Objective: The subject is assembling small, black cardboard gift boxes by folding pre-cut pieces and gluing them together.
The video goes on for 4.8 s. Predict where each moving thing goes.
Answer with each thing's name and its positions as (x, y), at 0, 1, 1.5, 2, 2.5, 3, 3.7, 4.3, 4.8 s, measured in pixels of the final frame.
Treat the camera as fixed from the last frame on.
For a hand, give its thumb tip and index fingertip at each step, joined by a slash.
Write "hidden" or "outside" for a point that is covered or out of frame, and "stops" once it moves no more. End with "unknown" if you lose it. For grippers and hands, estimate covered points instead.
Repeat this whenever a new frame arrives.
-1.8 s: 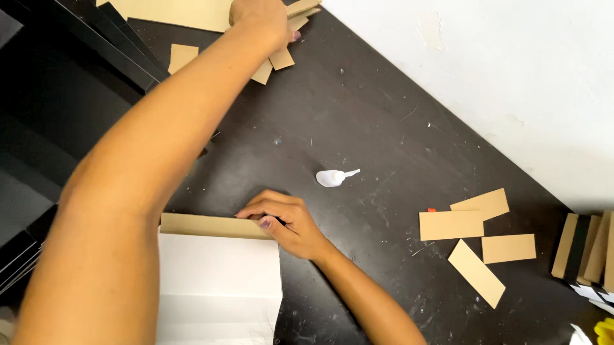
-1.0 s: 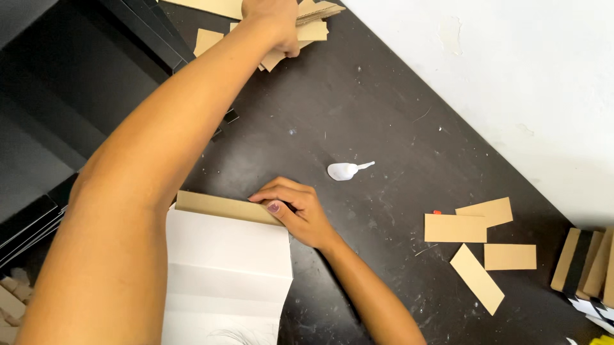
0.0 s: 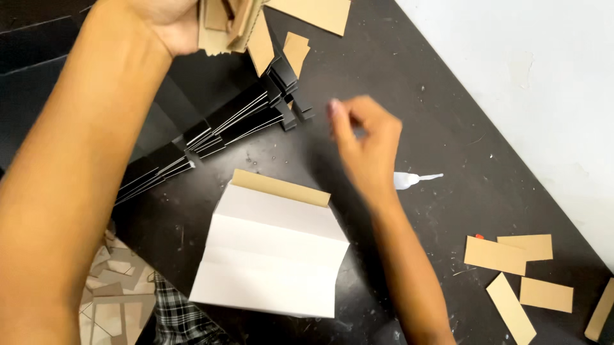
bunch of brown cardboard strips: (228, 24) (93, 133) outside (333, 284) (343, 295) (351, 284) (359, 286) (341, 279) (335, 274)
narrow brown cardboard strip: (260, 44) (324, 49) outside (343, 323) hidden hidden hidden hidden hidden
left hand: outside/(240, 4) (126, 160)/(192, 95) outside (338, 319)/(343, 298) (344, 321)/(335, 287) (342, 321)/(344, 276) (341, 280)/(345, 276) (337, 320)/(310, 273) (301, 284)/(315, 268)
right hand: (328, 104)/(328, 119) (373, 4)/(382, 21) (499, 331)/(498, 321) (390, 296)/(390, 292) (345, 319)/(343, 299) (363, 282)/(364, 274) (362, 298)/(373, 261) (368, 285)/(365, 267) (353, 278)/(356, 257)

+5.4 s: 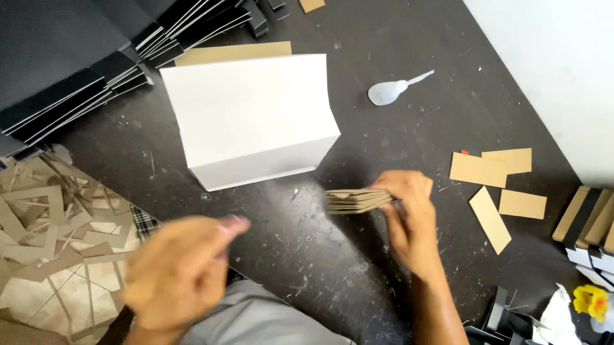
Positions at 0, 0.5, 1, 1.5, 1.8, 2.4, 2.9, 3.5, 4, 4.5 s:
folded box blank, white inside and black outside: (253, 117) (255, 145) (269, 179) (275, 202) (281, 210) (281, 219) (276, 225) (285, 226) (293, 233) (284, 251)
bunch of brown cardboard strips: (359, 200) (347, 170) (284, 164) (283, 190) (303, 173) (272, 129) (265, 140) (285, 150) (296, 169) (303, 194)
left hand: (216, 226)/(224, 217) (199, 150)/(158, 102) (226, 182)/(174, 129) (235, 132)/(203, 87) (250, 148)/(237, 105) (256, 159)/(246, 119) (261, 169)/(257, 130) (258, 156)/(267, 144) (231, 167)/(276, 160) (313, 187)/(293, 199)
right hand: (383, 198)/(371, 188) (356, 186)/(345, 164) (326, 171)/(315, 161) (316, 197)/(303, 187) (342, 182)/(330, 168) (330, 144)/(308, 130) (323, 150)/(298, 140) (359, 161)/(351, 151) (364, 184)/(359, 176) (353, 200)/(343, 196)

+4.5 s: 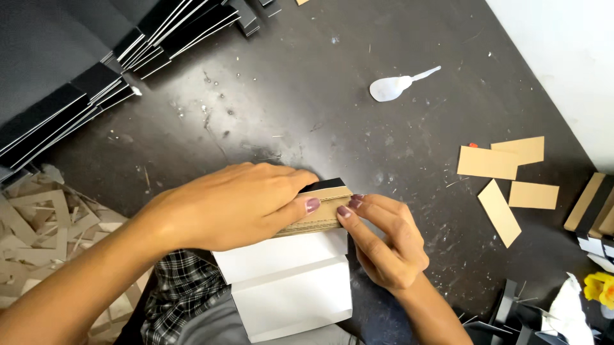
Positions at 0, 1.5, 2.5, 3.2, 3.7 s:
folded box blank, white inside and black outside: (286, 268) (272, 292) (295, 280) (323, 263) (324, 247)
bunch of brown cardboard strips: (302, 217) (285, 261) (322, 226) (329, 177) (329, 167)
stack of flat black box blanks: (72, 56) (72, 56) (72, 56) (50, 65) (66, 33)
left hand: (314, 203)/(293, 214) (276, 256)/(288, 219) (326, 238)/(328, 203) (142, 38)/(140, 29) (69, 18)/(59, 8)
right hand: (357, 214)/(345, 211) (314, 281)/(328, 265) (352, 227)/(355, 201) (393, 193)/(384, 169) (443, 210)/(425, 186)

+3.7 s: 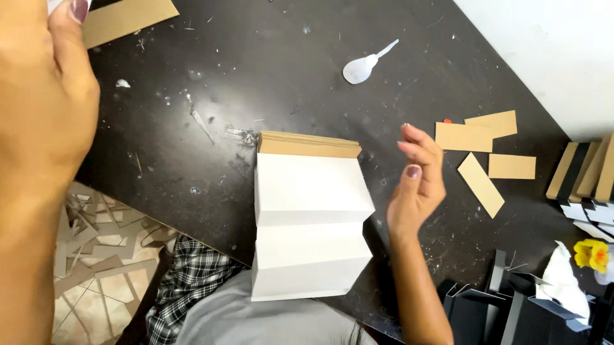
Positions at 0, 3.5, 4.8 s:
folded box blank, white inside and black outside: (310, 218) (310, 218) (332, 217)
bunch of brown cardboard strips: (309, 145) (309, 145) (348, 167)
stack of flat black box blanks: (59, 6) (583, 276) (583, 276)
left hand: (62, 2)/outside (241, 161)/(244, 147) (316, 150)/(317, 134)
right hand: (410, 162)/(394, 145) (491, 221)/(483, 199) (390, 176)/(394, 155)

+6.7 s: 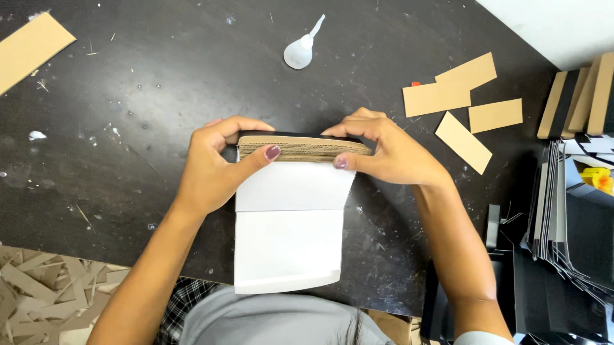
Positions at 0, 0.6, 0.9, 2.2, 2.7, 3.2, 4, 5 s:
folded box blank, white inside and black outside: (291, 213) (259, 209) (178, 133) (300, 175) (300, 175) (300, 175) (300, 175) (279, 212)
bunch of brown cardboard strips: (303, 150) (236, 134) (49, 141) (283, 253) (283, 253) (283, 253) (283, 253) (275, 280)
small white glue bottle: (299, 53) (299, 53) (302, 48) (407, 159) (388, 106) (378, 90) stops
wide brown cardboard strip: (31, 51) (31, 51) (31, 51) hidden hidden (274, 29) (283, 186) (302, 171)
left hand: (278, 150)/(273, 132) (154, 137)/(183, 128) (73, 206)/(67, 170) unknown
right hand: (329, 156)/(322, 144) (345, 92)/(341, 64) (294, 58)/(297, 37) (396, 161)/(390, 153) (377, 111)/(377, 102) (389, 105)/(402, 81) (329, 191)/(314, 178) (326, 202)/(318, 155)

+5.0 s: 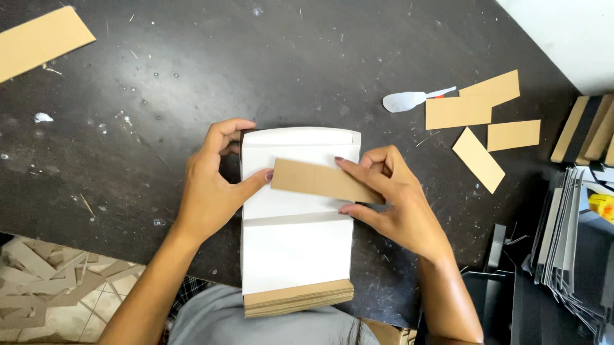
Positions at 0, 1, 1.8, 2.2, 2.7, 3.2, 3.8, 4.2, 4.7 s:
folded box blank, white inside and black outside: (298, 220) (306, 234) (301, 230) (308, 225) (305, 231) (303, 234) (304, 231) (308, 228) (316, 227)
bunch of brown cardboard strips: (298, 299) (308, 304) (302, 304) (306, 297) (303, 304) (299, 308) (300, 304) (304, 298) (316, 293)
small white glue bottle: (403, 101) (403, 101) (403, 102) (374, 171) (347, 165) (345, 168) (345, 166) (371, 167) (401, 169)
wide brown cardboard strip: (326, 180) (311, 166) (305, 160) (319, 159) (314, 167) (314, 170) (314, 169) (322, 167) (330, 167)
left hand: (268, 173)/(252, 128) (273, 181)/(264, 147) (280, 174)/(273, 146) (304, 173)/(299, 141) (309, 177)/(303, 145) (313, 181)/(308, 149) stops
right hand: (343, 210)/(339, 162) (353, 174)/(360, 147) (392, 107)/(406, 96) (379, 172)/(382, 160) (360, 165)/(356, 151) (363, 165)/(354, 153) (364, 164)/(356, 154) (387, 166)/(381, 154) (418, 167)/(410, 158)

